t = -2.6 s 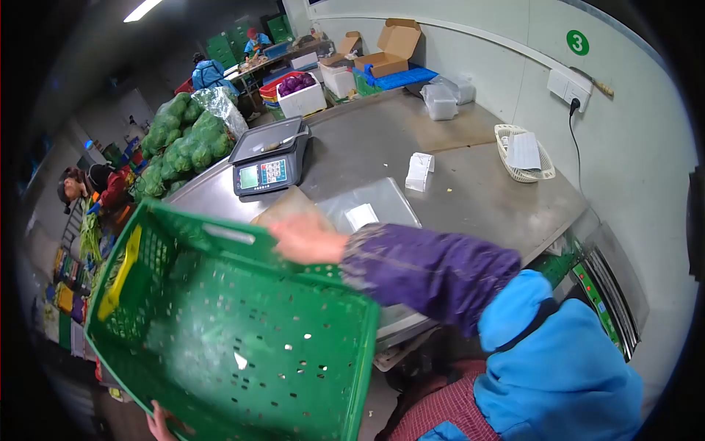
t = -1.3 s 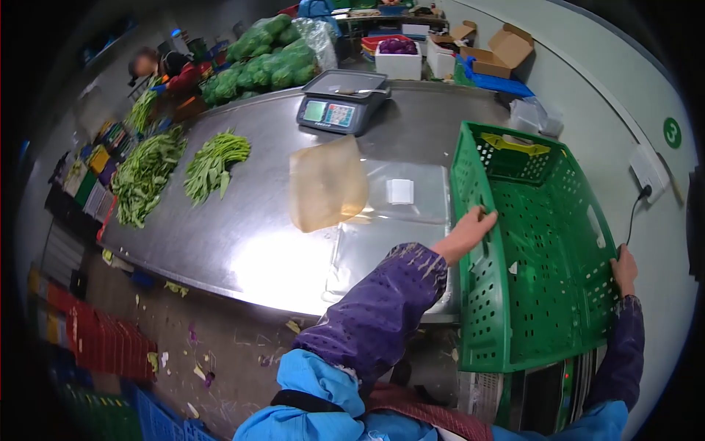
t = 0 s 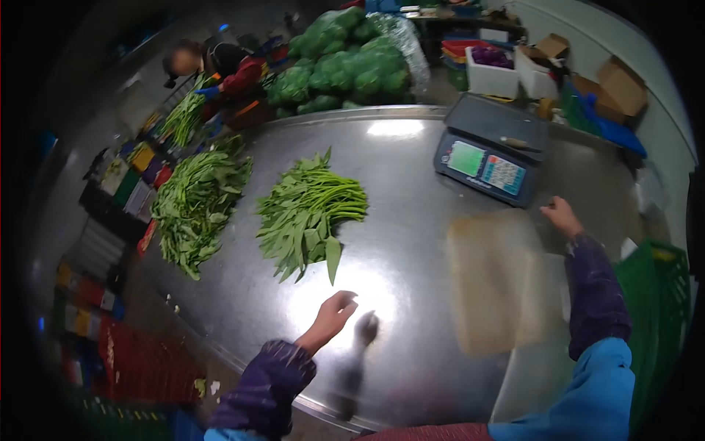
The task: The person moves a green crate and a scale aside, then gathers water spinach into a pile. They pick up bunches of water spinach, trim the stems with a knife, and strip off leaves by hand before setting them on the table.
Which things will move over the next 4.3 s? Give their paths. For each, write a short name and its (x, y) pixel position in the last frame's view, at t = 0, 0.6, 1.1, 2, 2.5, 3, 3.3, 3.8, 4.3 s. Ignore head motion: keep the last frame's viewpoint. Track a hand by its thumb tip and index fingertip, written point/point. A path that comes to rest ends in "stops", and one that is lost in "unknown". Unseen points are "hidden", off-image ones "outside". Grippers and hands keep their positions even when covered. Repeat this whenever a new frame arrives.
digital scale: (491, 149) (491, 153) (497, 172) (460, 225) stops
curved knife with wooden handle: (521, 144) (521, 144) (521, 144) (521, 144) (532, 241) (472, 286) (428, 313) (352, 350) (300, 330)
translucent tan plastic sheet: (496, 281) (496, 281) (496, 281) (496, 281) (395, 364) (477, 338) (538, 361) stops
left hand: (357, 306)/(357, 298) (392, 259)/(393, 255) (416, 191)/(413, 191) (395, 286)/(382, 281) (345, 381)/(345, 376) (414, 391)/(420, 381) (479, 388)/(479, 366) (287, 413)/(292, 405) (212, 408)/(215, 404)
right hand: (541, 210)/(550, 205) (527, 164)/(525, 176) (533, 194)/(540, 201) (518, 285)/(526, 278) (523, 251)/(524, 252) (533, 375)/(550, 352) (603, 367)/(614, 355) (340, 397)/(334, 391) (276, 353)/(269, 339)

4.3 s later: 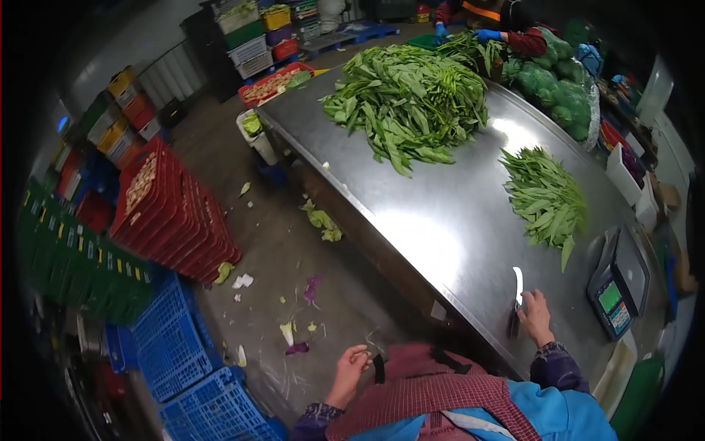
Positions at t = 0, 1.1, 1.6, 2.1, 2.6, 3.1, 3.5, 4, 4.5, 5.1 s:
curved knife with wooden handle: (518, 295) hidden hidden hidden (513, 280) (513, 280) (513, 280) (517, 296) (454, 187) (386, 157)
bunch of water spinach: hidden (440, 66) (450, 66) (457, 72) (396, 67) (362, 154) stops
left hand: (366, 354)/(366, 347) (338, 179)/(342, 178) (342, 168)/(347, 168) (340, 167)/(343, 169) (351, 177)/(356, 175) (345, 167)/(353, 156) (389, 179)/(409, 175) (401, 187)/(404, 189) (371, 162)/(381, 157) (373, 165)/(374, 163)
right hand: (519, 312)/(524, 296) (437, 86)/(465, 87) (454, 88)/(472, 87) (476, 101)/(492, 89) (413, 103)/(411, 106) (387, 178)/(390, 190) (389, 188)/(394, 191) (518, 315)/(530, 315) (452, 217)/(457, 216) (380, 181)/(388, 182)

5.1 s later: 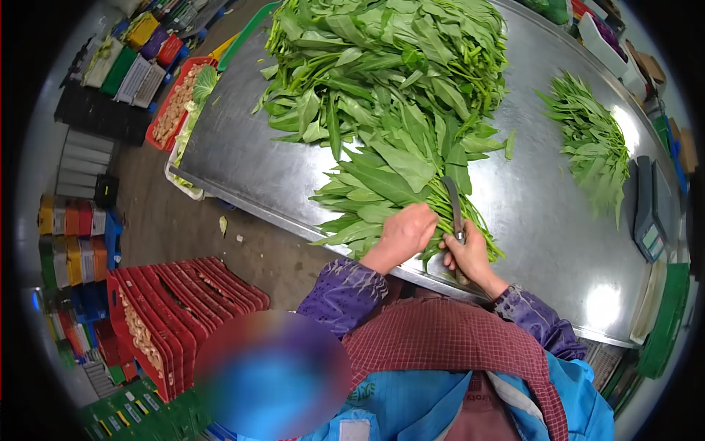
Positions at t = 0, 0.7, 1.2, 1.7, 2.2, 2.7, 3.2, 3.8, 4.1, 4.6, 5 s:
curved knife with wooden handle: (457, 218) (485, 239) (513, 252) (421, 205) (418, 184) (439, 161) (421, 171) (422, 171) (422, 170) (457, 159) (542, 230)
bunch of water spinach: (405, 198) (405, 203) (412, 196) (403, 201) (396, 201) (402, 198) (400, 200) (399, 199) (398, 199) (404, 200) (422, 189)
left hand: (430, 224)/(430, 219) (405, 235)/(421, 207) (472, 222)/(489, 213) (451, 204)/(460, 198) (475, 229)/(484, 212) (398, 203)/(399, 196) (395, 221)/(397, 211) (404, 195)/(404, 193) (403, 190)/(402, 189) (325, 164)/(323, 126) (471, 218)/(488, 206)
right hand: (446, 238)/(453, 230) (472, 259)/(473, 248) (497, 275)/(501, 256) (445, 215)/(448, 198) (429, 204)/(432, 188) (436, 189)/(443, 177) (429, 189)/(438, 186) (429, 190)/(437, 183) (429, 189)/(438, 184) (450, 186)/(457, 184) (530, 245)/(530, 241)

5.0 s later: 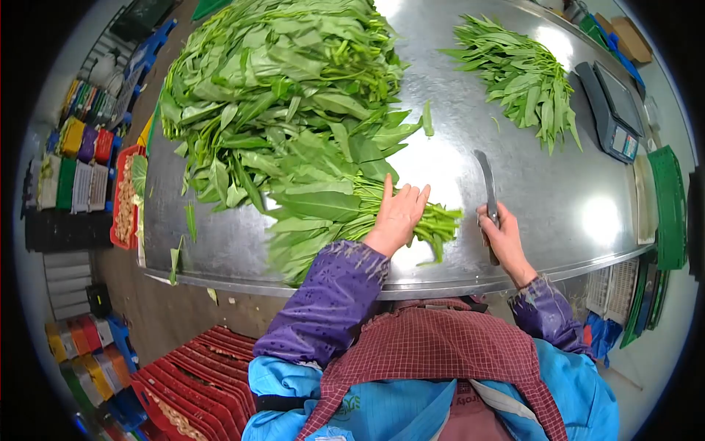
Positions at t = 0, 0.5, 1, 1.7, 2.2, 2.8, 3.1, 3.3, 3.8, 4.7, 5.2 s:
curved knife with wooden handle: (489, 196) (452, 220) (452, 196) (466, 199) (488, 204) stops
bunch of water spinach: (347, 209) (369, 250) (341, 262) (401, 221) (364, 229) (281, 248) (295, 252) (309, 258) (295, 276) (294, 259) (300, 256)
left hand: (408, 216)/(421, 196) (397, 214)/(402, 193) (353, 223)/(348, 199) (330, 182)/(281, 169) (393, 253)/(369, 226) (270, 284)/(254, 236) (287, 289)/(256, 250) (286, 299)/(254, 254) (258, 283)/(279, 229) (281, 291)/(246, 238) (294, 290)/(253, 238)
right hand: (481, 218)/(480, 213) (458, 220)/(456, 208) (460, 215)/(460, 197) (403, 190)/(375, 188) (394, 175)/(367, 184) (394, 246)/(396, 205) (380, 254)/(375, 206) (373, 248)/(355, 231) (321, 224)/(315, 197) (362, 196)/(357, 182) (342, 251)/(329, 221)

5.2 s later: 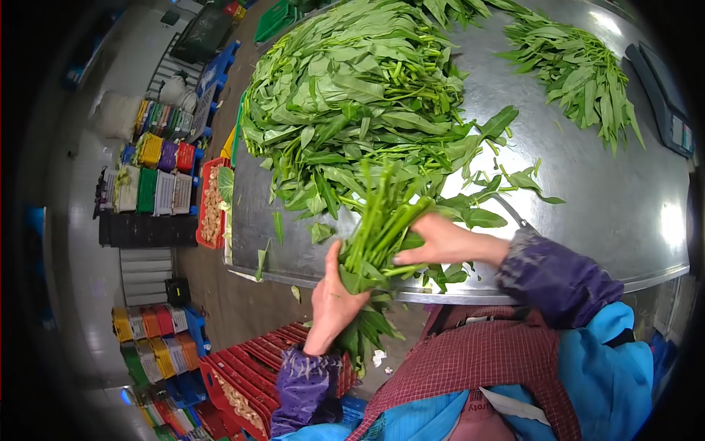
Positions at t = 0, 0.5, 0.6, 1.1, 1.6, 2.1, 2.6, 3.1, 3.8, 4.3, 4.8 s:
bunch of water spinach: (372, 259) (371, 257) (362, 260) (353, 269) (365, 284) (381, 285) (388, 280) (368, 283) (368, 295) (403, 245) (444, 219)
left hand: (365, 288)/(332, 243) (361, 284)/(329, 240) (357, 285)/(325, 242) (359, 304)/(345, 269) (365, 324)/(359, 287) (375, 332)/(380, 287) (391, 341)/(400, 294) (371, 332)/(387, 301) (372, 346)/(384, 306) (402, 278)/(373, 227) (369, 273)/(332, 229)
right hand: (406, 255)/(397, 229) (402, 253)/(397, 240) (422, 217)/(410, 208) (406, 190)/(395, 139) (465, 94)/(455, 103) (418, 262)/(421, 248) (432, 258)/(430, 247) (445, 203)/(443, 213) (489, 101)/(471, 108) (433, 273)/(413, 233) (442, 173)/(428, 146)

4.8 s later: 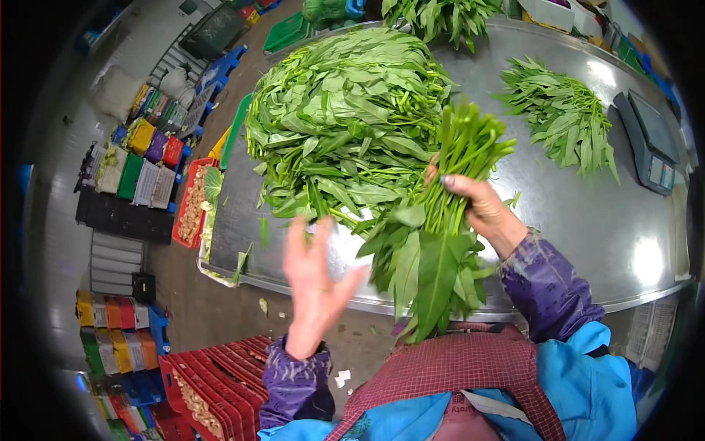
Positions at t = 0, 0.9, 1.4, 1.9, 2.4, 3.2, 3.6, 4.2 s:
bunch of water spinach: (438, 226) (400, 251) (408, 252) (405, 253) (384, 245) (372, 238) (373, 242) (403, 239)
left hand: (365, 271)/(337, 225) (420, 301)/(430, 294) (406, 291)/(418, 280) (422, 299)/(421, 285) (402, 296)/(399, 290) (399, 289)/(397, 280) (392, 285)/(392, 281) (421, 287)/(425, 277)
right hand: (442, 185)/(430, 164) (420, 295)/(422, 281) (446, 272)/(435, 273) (426, 307)/(425, 278) (438, 289)/(439, 263) (392, 281)/(395, 268) (397, 286)/(398, 265) (417, 310)/(421, 269)

